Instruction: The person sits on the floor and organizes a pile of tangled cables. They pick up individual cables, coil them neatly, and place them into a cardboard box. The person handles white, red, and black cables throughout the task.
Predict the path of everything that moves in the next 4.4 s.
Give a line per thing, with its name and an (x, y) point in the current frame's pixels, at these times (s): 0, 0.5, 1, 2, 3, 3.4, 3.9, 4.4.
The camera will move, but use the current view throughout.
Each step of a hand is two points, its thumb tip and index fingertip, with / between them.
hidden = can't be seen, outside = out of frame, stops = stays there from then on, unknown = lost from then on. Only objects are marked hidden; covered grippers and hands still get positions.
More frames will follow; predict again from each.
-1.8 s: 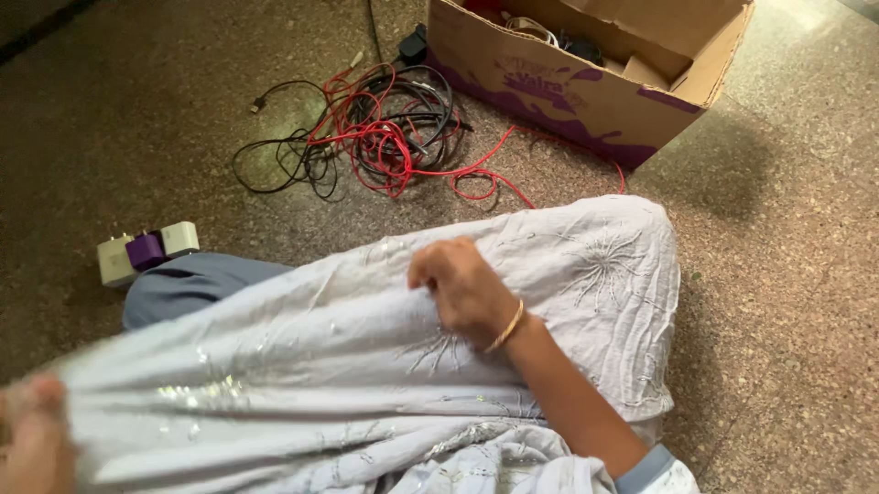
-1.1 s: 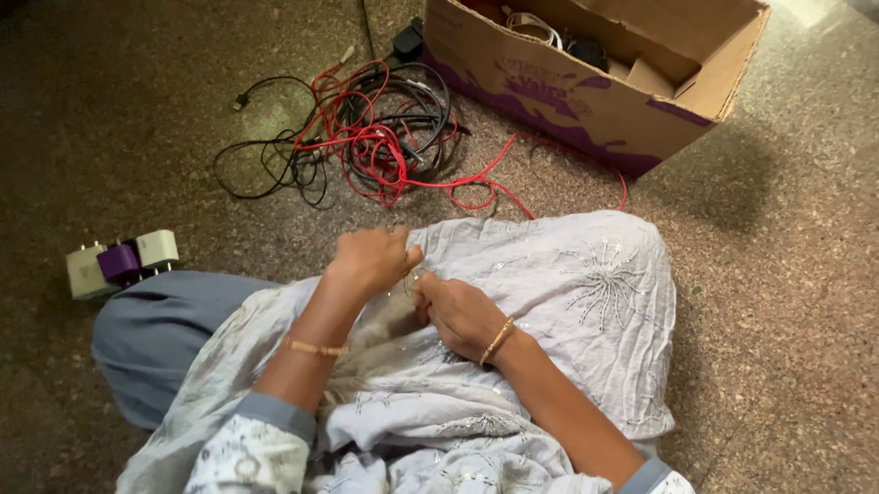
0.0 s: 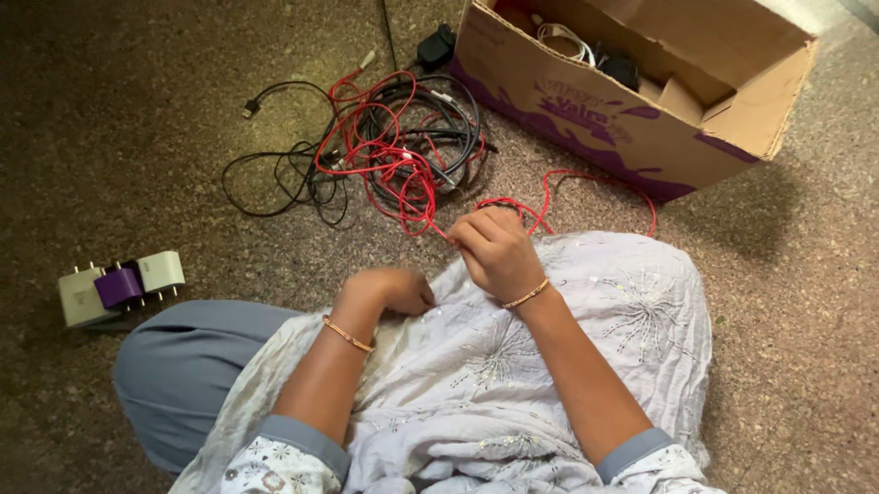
tangled red cable: (407, 181) (413, 183) (408, 174) (419, 174) (418, 173) (418, 177) (417, 166) (417, 177)
left hand: (424, 309)/(436, 301) (404, 205)/(395, 197) (394, 211)/(403, 188) (404, 210)/(417, 186) (422, 224)/(422, 202) (405, 204)/(408, 196) (396, 175)/(400, 173) (390, 187)/(382, 192)
right hand: (457, 246)/(455, 238) (464, 263)/(461, 249) (442, 247)/(443, 244) (442, 223)/(448, 209) (448, 224)/(453, 221) (468, 206)/(474, 208) stops

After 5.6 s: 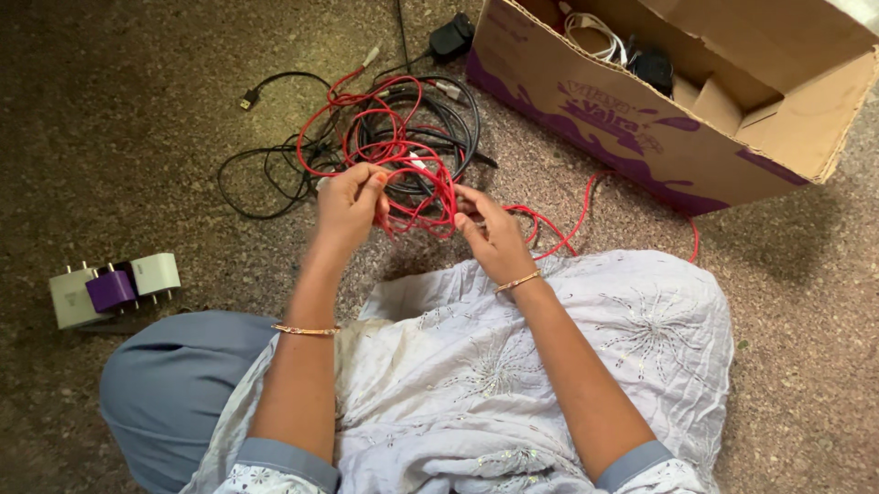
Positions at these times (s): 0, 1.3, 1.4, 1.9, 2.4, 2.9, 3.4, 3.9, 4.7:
tangled red cable: (419, 189) (441, 203) (442, 205) (444, 208) (442, 197) (438, 193) (432, 193) (399, 178) (417, 179)
left hand: (383, 176)/(393, 183) (437, 210)/(436, 207) (437, 213)/(436, 209) (437, 206)/(450, 212) (441, 209)/(435, 194) (434, 212)/(416, 187) (428, 202)/(407, 179) (404, 193)/(380, 176) (423, 204)/(417, 181)
right hand: (460, 220)/(458, 191) (461, 224)/(460, 204) (459, 227)/(461, 206) (448, 231)/(473, 210) (475, 203)/(486, 201) (506, 202)/(505, 195) (499, 190)/(486, 184) (506, 202)/(510, 191) (448, 229)/(448, 213)

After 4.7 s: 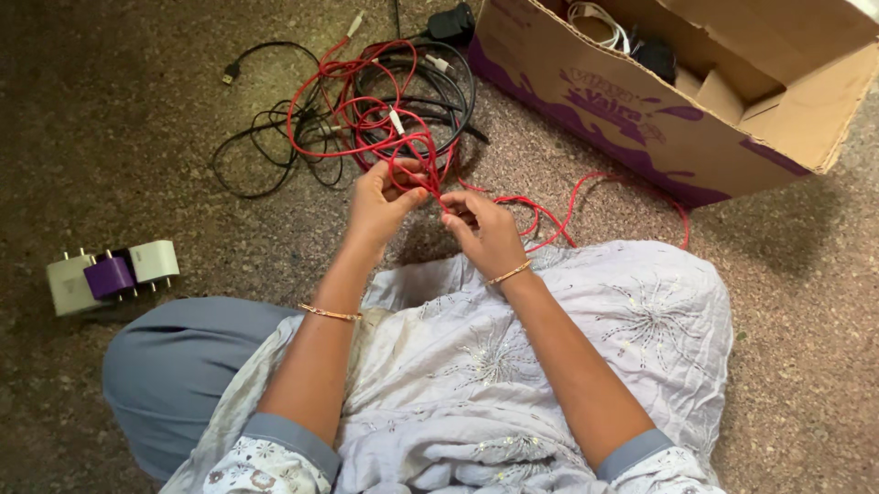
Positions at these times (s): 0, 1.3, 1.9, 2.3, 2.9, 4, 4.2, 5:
left hand: (422, 192)/(416, 169) (424, 186)/(390, 205) (430, 196)/(430, 180) (425, 197)/(420, 185) (432, 197)/(427, 189) (434, 197)/(406, 219) (437, 199)/(420, 208) (427, 263)/(420, 250)
right hand: (447, 217)/(447, 201) (477, 201)/(449, 160) (461, 196)/(463, 185) (466, 202)/(464, 192) (462, 209)/(462, 201) (449, 210)/(453, 187) (446, 212)/(446, 186) (477, 182)/(471, 178)

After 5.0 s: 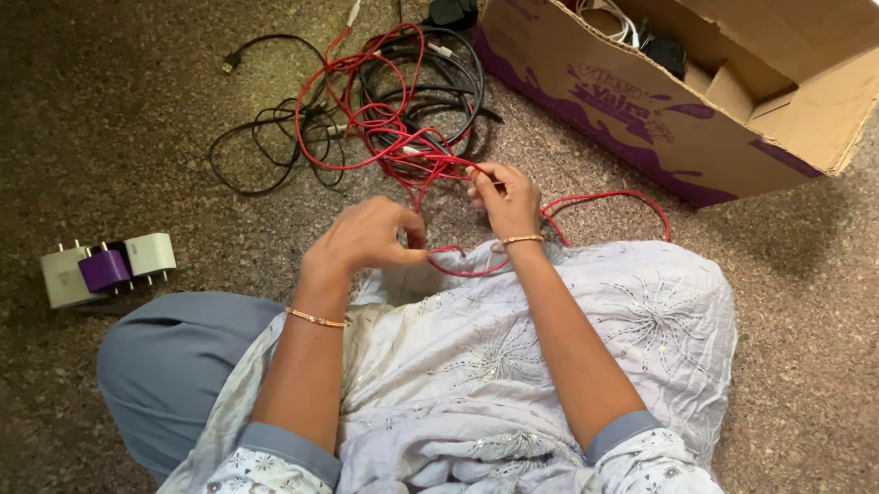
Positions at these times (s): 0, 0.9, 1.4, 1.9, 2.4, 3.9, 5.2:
tangled red cable: (424, 161) (423, 157) (426, 166) (417, 151) (418, 143) (407, 156) (407, 156)
left hand: (425, 255)/(418, 242) (413, 213)/(413, 197) (409, 210)/(410, 180) (408, 203)/(403, 183) (416, 200)/(409, 178) (364, 201)/(338, 186) outside/(29, 485)
right hand: (477, 174)/(470, 170) (474, 169)/(474, 170) (432, 231)/(426, 217) (444, 230)/(443, 224) (462, 257)/(454, 240) (473, 288)/(467, 276) (461, 396)/(450, 370)

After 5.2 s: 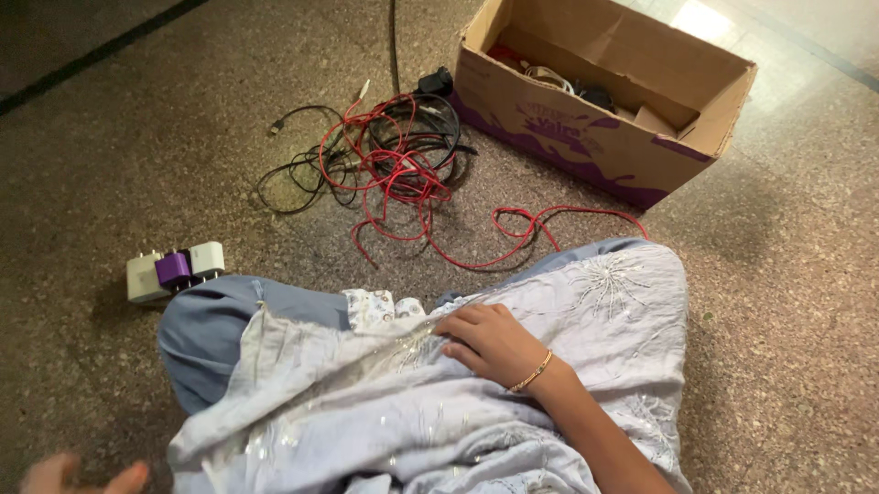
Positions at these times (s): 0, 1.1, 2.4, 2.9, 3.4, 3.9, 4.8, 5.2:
tangled red cable: (404, 178) (405, 171) (410, 170) (400, 178) (405, 180) (397, 191) (404, 194) (416, 201)
left hand: (150, 433)/(86, 415) (373, 231)/(362, 204) (377, 203)/(369, 185) (401, 219)/(390, 172) (390, 192)/(394, 172) (385, 198)/(389, 203) (402, 216)/(405, 190) (408, 224)/(415, 200)
right hand: (445, 351)/(437, 333) (400, 245)/(388, 224) (489, 197)/(484, 188) (412, 221)/(400, 205) (448, 203)/(448, 179) (428, 224)/(418, 207) (427, 209)/(416, 190) (450, 191)/(450, 190)

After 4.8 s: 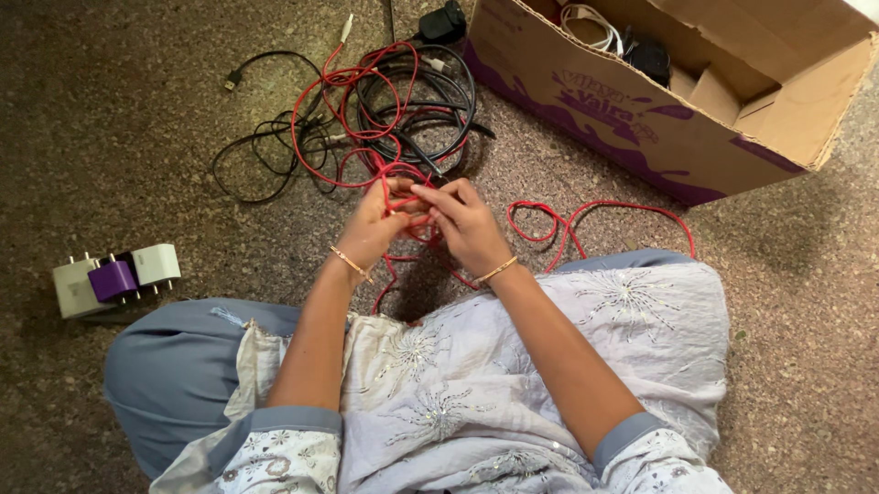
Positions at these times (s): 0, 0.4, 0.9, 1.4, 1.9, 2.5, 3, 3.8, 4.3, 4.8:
left hand: (406, 216)/(408, 182) (413, 225)/(420, 195) (406, 226)/(414, 194) (411, 221)/(412, 191) (390, 227)/(394, 188) (426, 264)/(420, 201) (419, 228)/(419, 220) (395, 199)/(391, 197) (419, 217)/(418, 209) (418, 221)/(426, 217)
right hand: (437, 212)/(423, 191) (463, 187)/(463, 185) (504, 176)/(507, 167) (417, 236)/(423, 223) (506, 166)/(501, 170) (543, 168)/(546, 156) (464, 225)/(466, 222) (515, 240)/(511, 237) (471, 197)/(482, 191) (497, 196)/(504, 168)

